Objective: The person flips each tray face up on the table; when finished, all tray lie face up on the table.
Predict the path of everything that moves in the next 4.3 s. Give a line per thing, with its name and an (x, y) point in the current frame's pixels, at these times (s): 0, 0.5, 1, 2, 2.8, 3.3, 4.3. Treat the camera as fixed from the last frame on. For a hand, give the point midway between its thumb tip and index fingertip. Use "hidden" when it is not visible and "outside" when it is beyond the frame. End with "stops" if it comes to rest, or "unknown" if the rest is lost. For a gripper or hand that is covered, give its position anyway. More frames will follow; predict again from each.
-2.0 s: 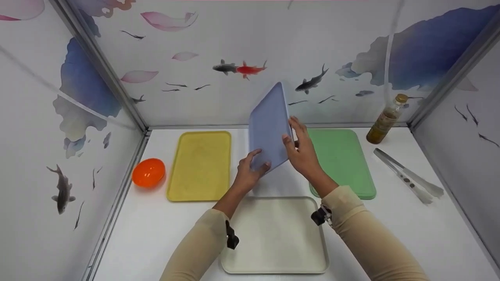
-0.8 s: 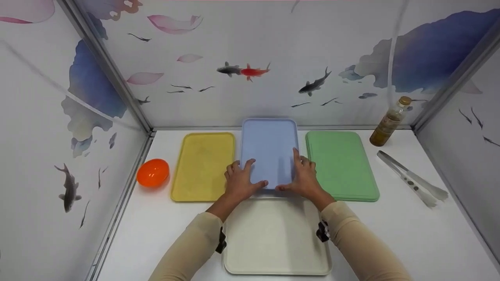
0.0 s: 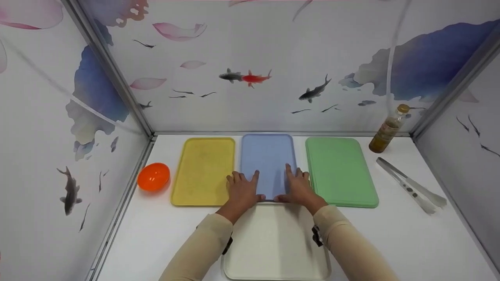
green tray: (340, 172) (340, 172) (340, 172) (340, 172) (339, 170) (339, 168) (335, 154)
left hand: (265, 184) (266, 187) (266, 187) (318, 180) (329, 187) (330, 185) (329, 166)
right hand: (285, 182) (282, 188) (283, 187) (346, 182) (360, 187) (358, 184) (350, 174)

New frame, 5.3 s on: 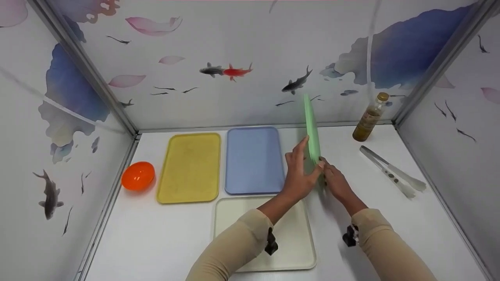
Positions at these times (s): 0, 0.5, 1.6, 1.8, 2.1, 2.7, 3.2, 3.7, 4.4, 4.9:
green tray: (312, 134) (314, 134) (318, 137) (319, 137) (318, 133) (316, 131) (313, 130) (308, 131) (310, 140) (315, 149)
left hand: (318, 149) (323, 151) (320, 162) (323, 167) (322, 163) (319, 164) (316, 164) (310, 162) (304, 164) (305, 167)
right hand: (325, 160) (322, 157) (325, 136) (329, 135) (333, 133) (337, 131) (334, 130) (324, 147) (333, 155) (338, 163)

